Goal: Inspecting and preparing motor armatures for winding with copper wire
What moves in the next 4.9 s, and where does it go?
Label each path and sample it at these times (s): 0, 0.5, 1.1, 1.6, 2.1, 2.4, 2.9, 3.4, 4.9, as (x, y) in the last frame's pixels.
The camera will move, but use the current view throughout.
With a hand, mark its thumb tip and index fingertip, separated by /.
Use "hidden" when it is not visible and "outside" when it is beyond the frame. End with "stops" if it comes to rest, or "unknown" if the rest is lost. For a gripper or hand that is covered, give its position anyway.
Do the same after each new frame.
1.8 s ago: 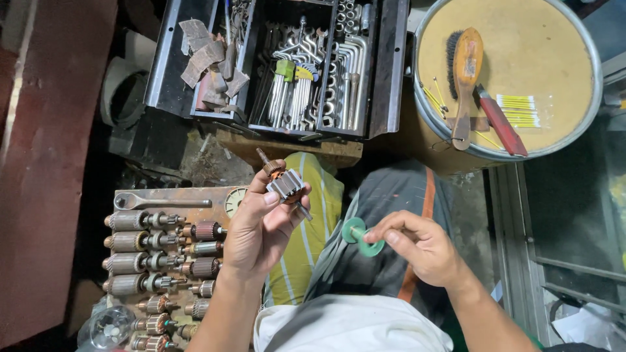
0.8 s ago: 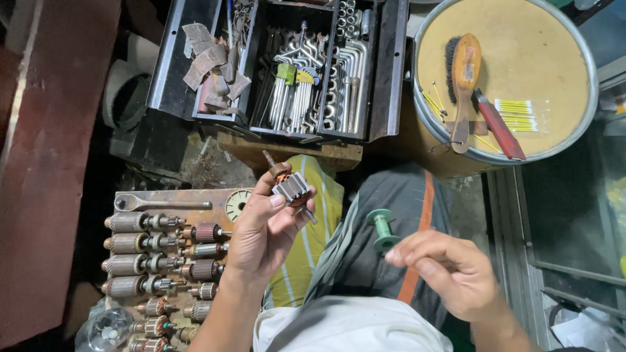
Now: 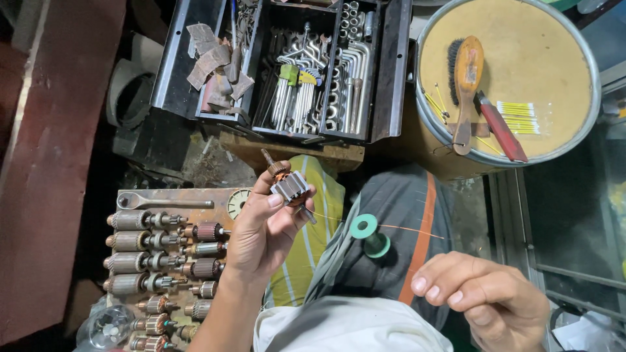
small motor armature with copper windings: (290, 187) (275, 181) (292, 190) (285, 182) (329, 201) (330, 202) (334, 203) (342, 214) (352, 232)
green plastic wire spool: (370, 236) (369, 221) stops
left hand: (278, 200)/(282, 168) (262, 195)/(271, 160) (279, 203)/(285, 169) (274, 194)/(280, 163) (318, 215)/(325, 182) (317, 214)/(328, 185) (318, 210)/(336, 190) (335, 216)/(338, 196) (351, 245)/(351, 208)
right hand: (474, 310)/(455, 302) (423, 283)/(414, 288) (404, 260)/(396, 242) (484, 279)/(453, 282) (364, 264)/(371, 207) (371, 252)/(361, 248) (370, 259)/(358, 246) (370, 252)/(364, 242) (373, 219)/(379, 217)

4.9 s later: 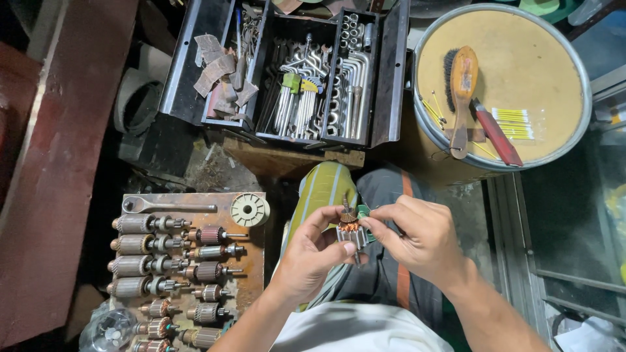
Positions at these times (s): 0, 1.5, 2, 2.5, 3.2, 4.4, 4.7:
small motor armature with copper windings: (350, 236) (341, 232) (340, 218) (344, 216) (345, 233) (350, 239) (352, 240)
left hand: (349, 248)/(349, 211) (326, 241)/(342, 203) (325, 230)/(344, 199) (329, 221)/(349, 205) (342, 230)/(344, 217) (351, 252)/(346, 217) (348, 256)/(348, 216)
right hand: (370, 222)/(376, 220) (370, 240)/(367, 232) (377, 246)/(364, 232) (378, 245)/(366, 236) (369, 229)/(369, 225) (367, 227)/(372, 225) (370, 230)/(377, 231)

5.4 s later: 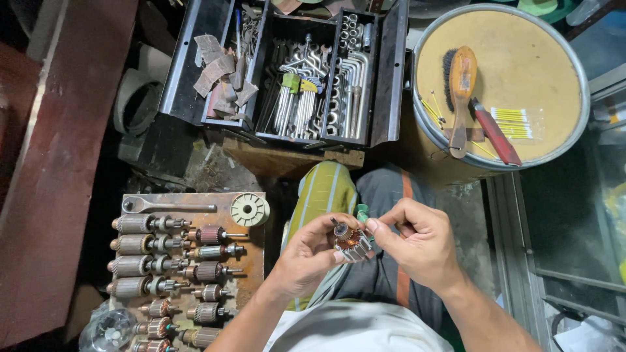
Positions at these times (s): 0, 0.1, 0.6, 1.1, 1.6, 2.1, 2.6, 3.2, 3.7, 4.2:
small motor armature with copper windings: (353, 243) (353, 244) (348, 240) (340, 223) (338, 220) (337, 218) (342, 221) (349, 236) stops
left hand: (341, 261)/(353, 225) (340, 259)/(352, 224) (333, 253)/(346, 217) (327, 236)/(339, 200) (326, 230)/(341, 200) (324, 229)/(339, 199) (331, 223)/(337, 206) (344, 235)/(349, 220) (345, 237)/(351, 221) (349, 246)/(350, 223)
right hand: (375, 228)/(383, 234) (376, 228)/(383, 233) (377, 232)/(385, 238) (373, 240)/(364, 224) (373, 244)/(362, 238) (378, 253)/(361, 243) (375, 252)/(361, 246) (368, 232)/(368, 229) stops

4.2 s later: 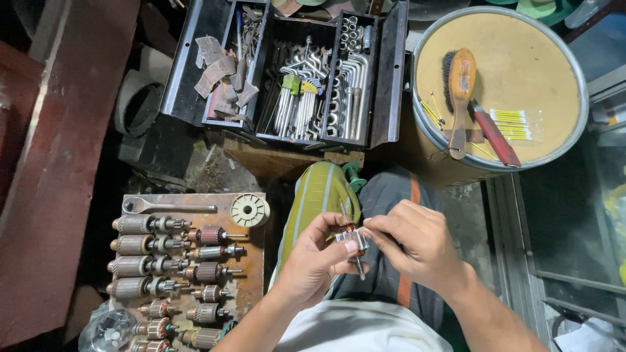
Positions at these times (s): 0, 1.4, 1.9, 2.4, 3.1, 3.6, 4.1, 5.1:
small motor armature with copper windings: (350, 241) (353, 242) (353, 242) (346, 230) (346, 221) (348, 217) (349, 228) (354, 239)
left hand: (350, 246)/(351, 223) (344, 263)/(349, 225) (342, 260)/(349, 223) (333, 240)/(346, 205) (332, 232)/(348, 203) (336, 226)/(352, 207) (340, 225)/(346, 220) (350, 237)/(348, 223)
right hand: (369, 232)/(369, 227) (372, 229)/(380, 232) (378, 230)/(383, 232) (377, 239)/(370, 228) (381, 244)/(371, 239) (385, 242)/(373, 231) (376, 239)/(368, 234) (373, 229)/(374, 227)

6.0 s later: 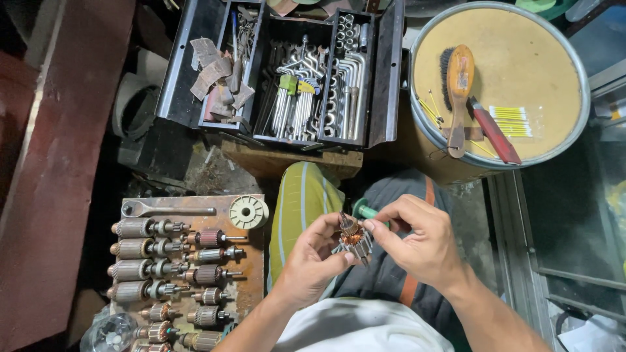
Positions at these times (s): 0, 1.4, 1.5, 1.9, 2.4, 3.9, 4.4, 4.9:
small motor armature with copper windings: (354, 242) (339, 230) (339, 230) (339, 225) (338, 220) (350, 244) (352, 245) (357, 248)
left hand: (349, 259)/(350, 222) (325, 244)/(334, 203) (326, 244)/(334, 204) (330, 240)/(334, 201) (342, 244)/(336, 196) (355, 266)/(349, 211) (352, 266)/(355, 221) (356, 270)/(367, 222)
right hand: (373, 226)/(379, 226) (374, 245)/(361, 228) (375, 246)/(362, 233) (364, 259)/(361, 237) (357, 247)/(353, 233) (376, 248)/(368, 217) (374, 246)/(358, 212) (376, 243)/(356, 227)

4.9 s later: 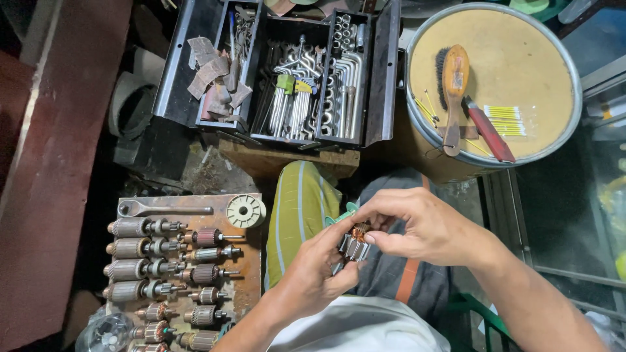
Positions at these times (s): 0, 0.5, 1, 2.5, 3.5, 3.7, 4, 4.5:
small motor armature with copper windings: (356, 244) (353, 243) (336, 218) (337, 210) (336, 213) (338, 218) stops
left hand: (356, 266)/(366, 219) (357, 264)/(365, 217) (343, 242)/(334, 198) (321, 222)/(340, 202) (326, 218)/(338, 209) (332, 220)/(334, 205) (339, 228)/(338, 204) (329, 222)/(336, 204)
right hand: (375, 240)/(355, 224) (375, 236)/(361, 225) (385, 209)/(391, 201) (361, 256)/(351, 241) (362, 257)/(355, 246) (365, 253)/(358, 244) stops

